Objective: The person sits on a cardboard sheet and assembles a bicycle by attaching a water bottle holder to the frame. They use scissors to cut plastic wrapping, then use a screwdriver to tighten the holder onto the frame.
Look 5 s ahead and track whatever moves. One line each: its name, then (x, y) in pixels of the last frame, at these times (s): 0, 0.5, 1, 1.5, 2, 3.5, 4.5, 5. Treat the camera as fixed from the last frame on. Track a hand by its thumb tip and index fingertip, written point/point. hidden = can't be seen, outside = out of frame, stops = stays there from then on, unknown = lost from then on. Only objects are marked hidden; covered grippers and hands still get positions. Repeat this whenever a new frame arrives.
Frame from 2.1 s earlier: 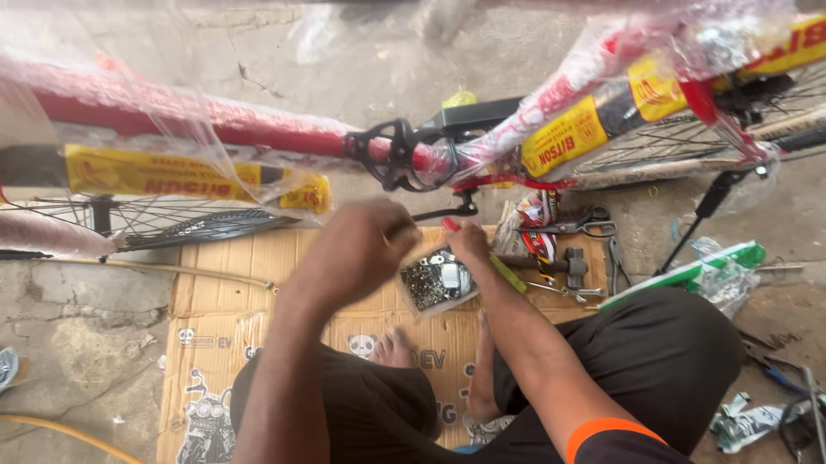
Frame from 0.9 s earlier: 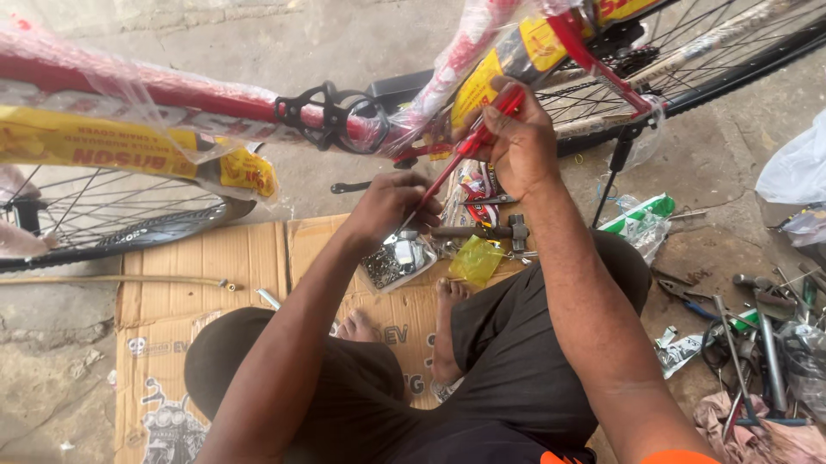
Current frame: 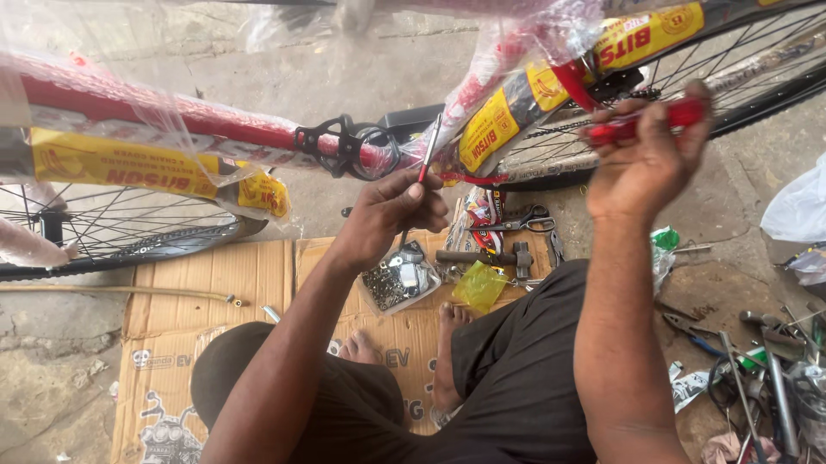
red screwdriver handle: (645, 121) (565, 132) (543, 137) (488, 158) (531, 93) (467, 78) (450, 74) (453, 69)
red-sleeved screwdriver shaft: (425, 168) (448, 184) (452, 199) (431, 198) (427, 120) (394, 114) (378, 125) (381, 120)
left hand: (420, 185)/(440, 185) (441, 204)/(454, 197) (447, 216)/(454, 209) (432, 213)/(436, 199) (357, 126)/(356, 101) (352, 145)/(355, 93) (341, 147)/(330, 127) (338, 135)/(329, 128)
right hand: (653, 104)/(689, 77) (570, 126)/(599, 84) (535, 139)/(562, 91) (481, 168)/(504, 114) (511, 89)/(576, 33) (440, 82)/(486, 39) (425, 73)/(462, 35) (422, 69)/(455, 33)

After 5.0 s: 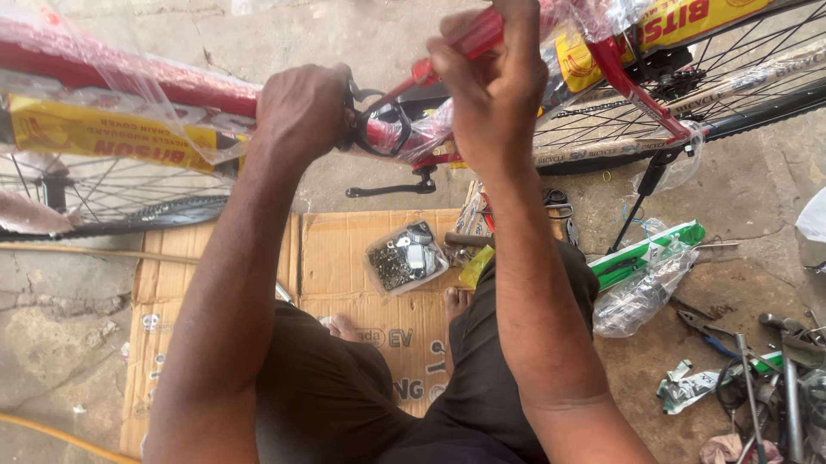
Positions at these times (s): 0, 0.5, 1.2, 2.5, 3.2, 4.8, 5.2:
red screwdriver handle: (471, 41) (472, 60) (453, 202) hidden hidden hidden hidden
red-sleeved screwdriver shaft: (387, 98) (396, 119) hidden hidden hidden hidden hidden
black water bottle holder: (363, 119) (359, 124) (365, 125) (331, 67) (338, 57) (354, 51) (349, 59)
left hand: (344, 109)/(335, 101) (352, 127)/(337, 105) (350, 129)/(340, 110) (301, 62)/(314, 70) (309, 56)/(310, 55) stops
right hand: (435, 40)/outside (441, 57)/(487, 6) (463, 216)/(450, 211) (442, 205)/(447, 202) (355, 130)/(360, 126) (348, 196)/(344, 185) (358, 188)/(354, 185)

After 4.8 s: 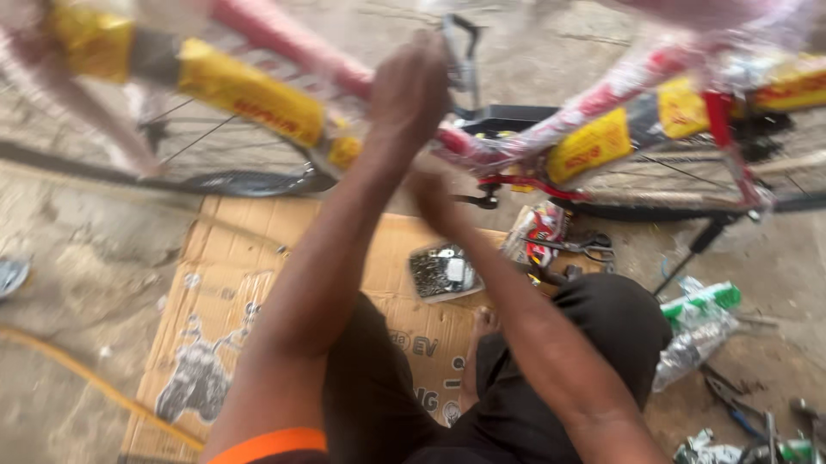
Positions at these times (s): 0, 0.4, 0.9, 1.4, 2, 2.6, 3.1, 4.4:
right hand: (414, 197)/(412, 185) (432, 190)/(427, 187) (453, 132)/(447, 123) (454, 130)/(456, 126) (449, 121)/(457, 129) (453, 126)/(458, 132) (458, 110)/(458, 129) (456, 130)/(458, 128)

